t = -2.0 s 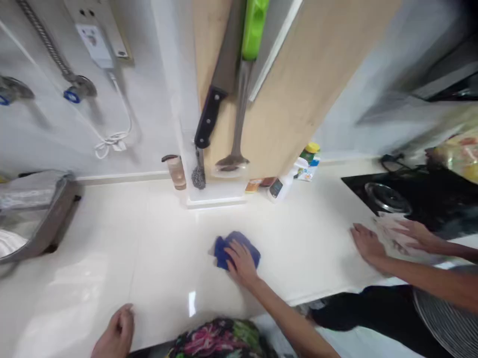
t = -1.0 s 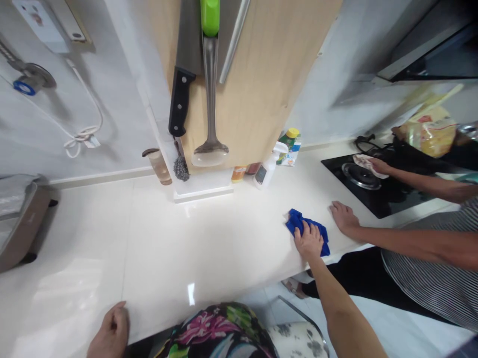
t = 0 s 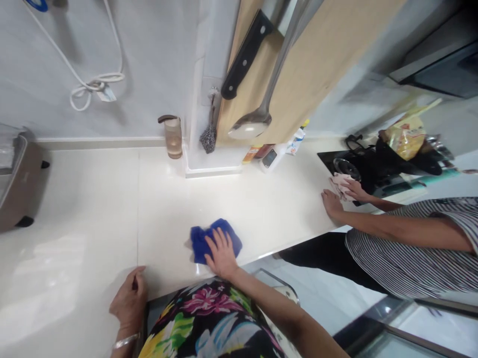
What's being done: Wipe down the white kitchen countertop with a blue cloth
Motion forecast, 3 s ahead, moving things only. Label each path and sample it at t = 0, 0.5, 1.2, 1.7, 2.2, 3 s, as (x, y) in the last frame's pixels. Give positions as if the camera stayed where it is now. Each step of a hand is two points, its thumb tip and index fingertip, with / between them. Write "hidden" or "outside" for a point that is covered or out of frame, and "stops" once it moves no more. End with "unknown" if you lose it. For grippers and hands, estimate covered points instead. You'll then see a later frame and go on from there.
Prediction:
blue cloth: (215, 243) (191, 245) (280, 217) (267, 191) (256, 177) (210, 200)
right hand: (205, 256)/(205, 237) (185, 262)/(182, 245) (272, 218)/(275, 210) (258, 186)/(265, 180) (247, 173)/(253, 167) (199, 203)/(204, 191)

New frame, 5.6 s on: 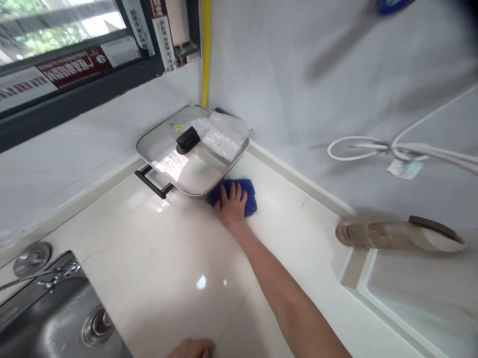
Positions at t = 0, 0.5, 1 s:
blue cloth: (233, 197) (206, 265) (238, 333)
right hand: (218, 201)/(223, 186) (191, 283)/(187, 260) outside/(232, 335)

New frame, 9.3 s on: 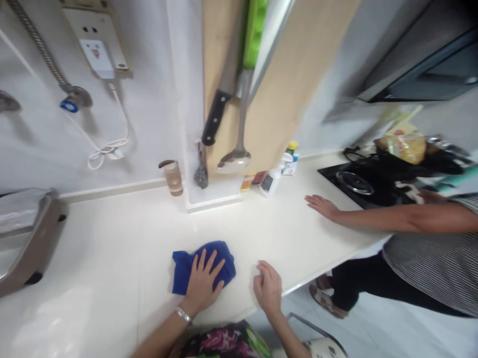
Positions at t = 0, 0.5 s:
blue cloth: (203, 266) (214, 268)
left hand: (219, 279)/(226, 260) (230, 280)/(239, 263)

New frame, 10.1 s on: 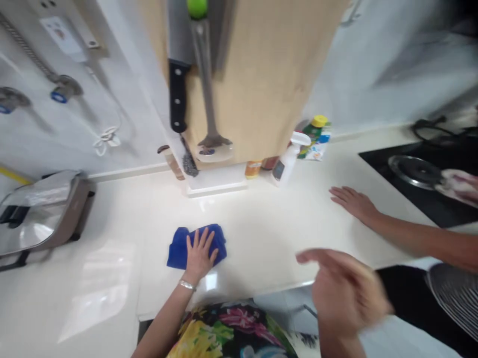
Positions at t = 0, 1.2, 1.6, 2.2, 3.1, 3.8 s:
blue cloth: (196, 247) (161, 199) (160, 201) (166, 256) (174, 207) (175, 222)
left hand: (214, 250)/(213, 233) (166, 180)/(154, 177) (170, 183)/(159, 178) (185, 236)/(176, 220) (181, 199)/(179, 189) (182, 213)/(180, 201)

